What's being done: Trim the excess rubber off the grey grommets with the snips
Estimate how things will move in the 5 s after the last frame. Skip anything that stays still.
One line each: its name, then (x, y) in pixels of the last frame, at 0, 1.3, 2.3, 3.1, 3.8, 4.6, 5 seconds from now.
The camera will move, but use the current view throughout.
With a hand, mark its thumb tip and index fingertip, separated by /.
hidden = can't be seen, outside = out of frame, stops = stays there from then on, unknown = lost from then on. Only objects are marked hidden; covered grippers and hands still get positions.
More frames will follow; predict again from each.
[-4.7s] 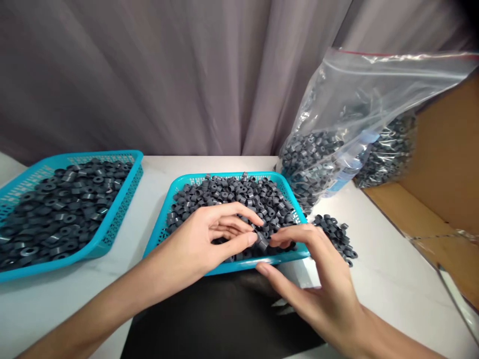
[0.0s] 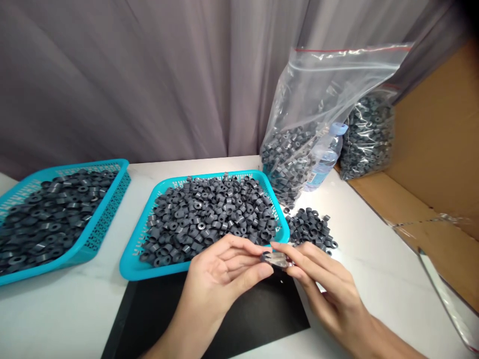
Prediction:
pink thread snips: (279, 259) (290, 253) (281, 260) (289, 255) (285, 257) (298, 265) (337, 225)
grey rubber grommet: (266, 257) (266, 258) (266, 260) (266, 259) (264, 255) (275, 258) (319, 220)
left hand: (274, 268)/(259, 258) (275, 267)/(258, 258) (273, 270)/(258, 260) (277, 266)/(260, 258) (265, 252)/(270, 248) (272, 261)/(269, 263) (218, 217)/(221, 218)
right hand: (293, 270)/(276, 247) (301, 263)/(283, 240) (294, 272)/(278, 245) (303, 265)/(285, 240) (300, 266)/(282, 240) (295, 262)/(287, 262) (317, 224)/(326, 227)

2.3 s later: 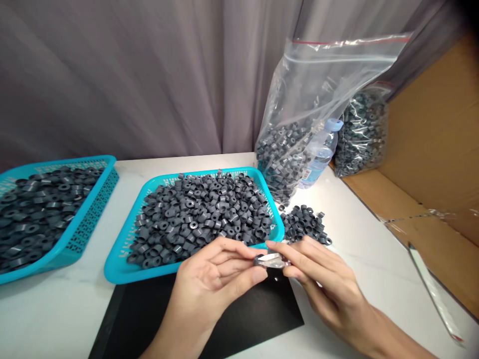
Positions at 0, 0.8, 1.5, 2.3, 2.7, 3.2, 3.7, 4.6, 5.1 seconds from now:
pink thread snips: (275, 260) (283, 254) (279, 257) (292, 264) (331, 222) (263, 294) (273, 293) stops
grey rubber grommet: (259, 260) (260, 259) (257, 255) (269, 257) (314, 218) hidden hidden hidden hidden
left hand: (266, 270)/(251, 260) (270, 266)/(253, 259) (259, 252)/(264, 248) (266, 262)/(262, 263) (210, 217)/(213, 217) (181, 213)/(176, 211) (183, 213)/(178, 212) (233, 245)/(244, 236) (228, 217)/(239, 232)
right hand: (288, 272)/(271, 245) (297, 264)/(279, 239) (294, 265)/(276, 239) (289, 261)/(281, 261) (312, 222)/(320, 225) (269, 296)/(276, 297) (272, 230)/(272, 224) (243, 235)/(244, 240) (244, 230)/(248, 239)

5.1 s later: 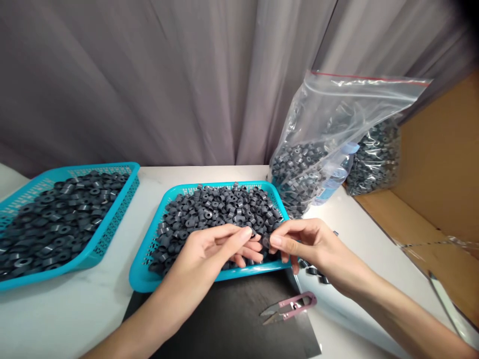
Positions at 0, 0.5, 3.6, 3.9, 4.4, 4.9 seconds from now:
left hand: (255, 230)/(263, 246) (257, 235)/(261, 231) unknown
right hand: (271, 244)/(271, 254) (268, 246)/(268, 257) (254, 260)/(235, 230) (248, 267)/(229, 228) (245, 250)/(227, 234) (242, 208)/(240, 212)

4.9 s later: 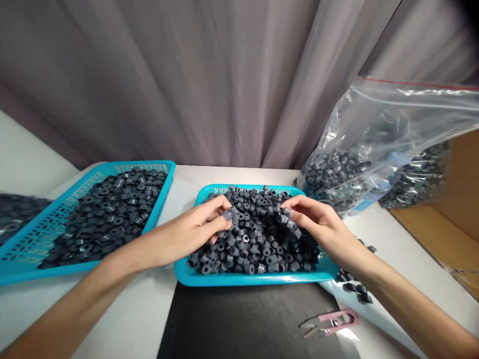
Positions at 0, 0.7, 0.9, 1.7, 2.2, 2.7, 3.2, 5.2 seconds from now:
large handful of grey grommets: (288, 220) (279, 220) (279, 218) (281, 219) (278, 218) (299, 200) (392, 80) hidden
small handful of grey grommets: (228, 218) (228, 220) (233, 221) (245, 229) (249, 230) (251, 228) (249, 233) (252, 242)
left hand: (232, 220)/(232, 221) (235, 197)/(242, 213) (235, 194)/(252, 212) (242, 205)/(264, 214) (250, 209)/(267, 219) (261, 212)/(264, 216) (264, 216)/(258, 218) (265, 223)/(260, 229)
right hand: (287, 210)/(282, 212) (271, 204)/(267, 211) (273, 204)/(270, 211) (273, 204)/(267, 212) (271, 207)/(272, 215) (297, 171)/(293, 191) (383, 46)/(379, 51) (367, 54)/(375, 85)

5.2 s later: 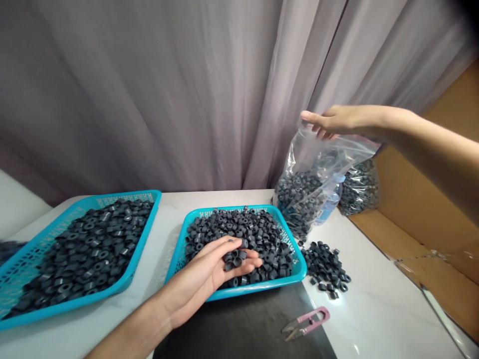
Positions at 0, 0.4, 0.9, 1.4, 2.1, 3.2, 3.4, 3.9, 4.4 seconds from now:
left hand: (245, 240)/(242, 246) (243, 242)/(255, 239) (239, 238)/(257, 238) (241, 242)/(259, 237) (240, 241)/(260, 242) (233, 238)/(251, 246) (234, 239)/(253, 245) (234, 242)/(251, 241) (237, 244)/(250, 241)
right hand: (301, 118)/(312, 134) (241, 280)/(230, 244) (244, 262)/(241, 261) (243, 258)/(242, 263) (243, 242)/(243, 248) (249, 233)/(254, 241) (248, 240)/(254, 249) (248, 252)/(251, 251) (243, 262)/(239, 263)

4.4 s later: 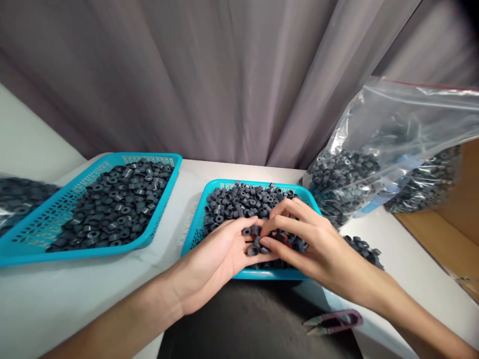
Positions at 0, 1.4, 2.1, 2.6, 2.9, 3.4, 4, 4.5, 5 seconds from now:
grey rubber grommet: hidden (268, 226) (271, 218) (274, 216) (280, 215) (276, 214) (276, 217) (271, 226) hidden
left hand: (261, 219)/(278, 218) (258, 216)/(277, 233) (269, 216)/(286, 234) (270, 216)/(281, 236) (270, 216)/(282, 244) (261, 213)/(271, 228) (262, 213)/(271, 234) (265, 220)/(271, 248) (260, 218)/(281, 239)
right hand: (268, 241)/(262, 240) (273, 228)/(280, 234) (276, 221)/(279, 221) (279, 215)/(271, 208) (283, 215)/(275, 209) (284, 220)/(278, 208) (282, 227)/(284, 215) (275, 235)/(267, 220) (270, 231)/(262, 229)

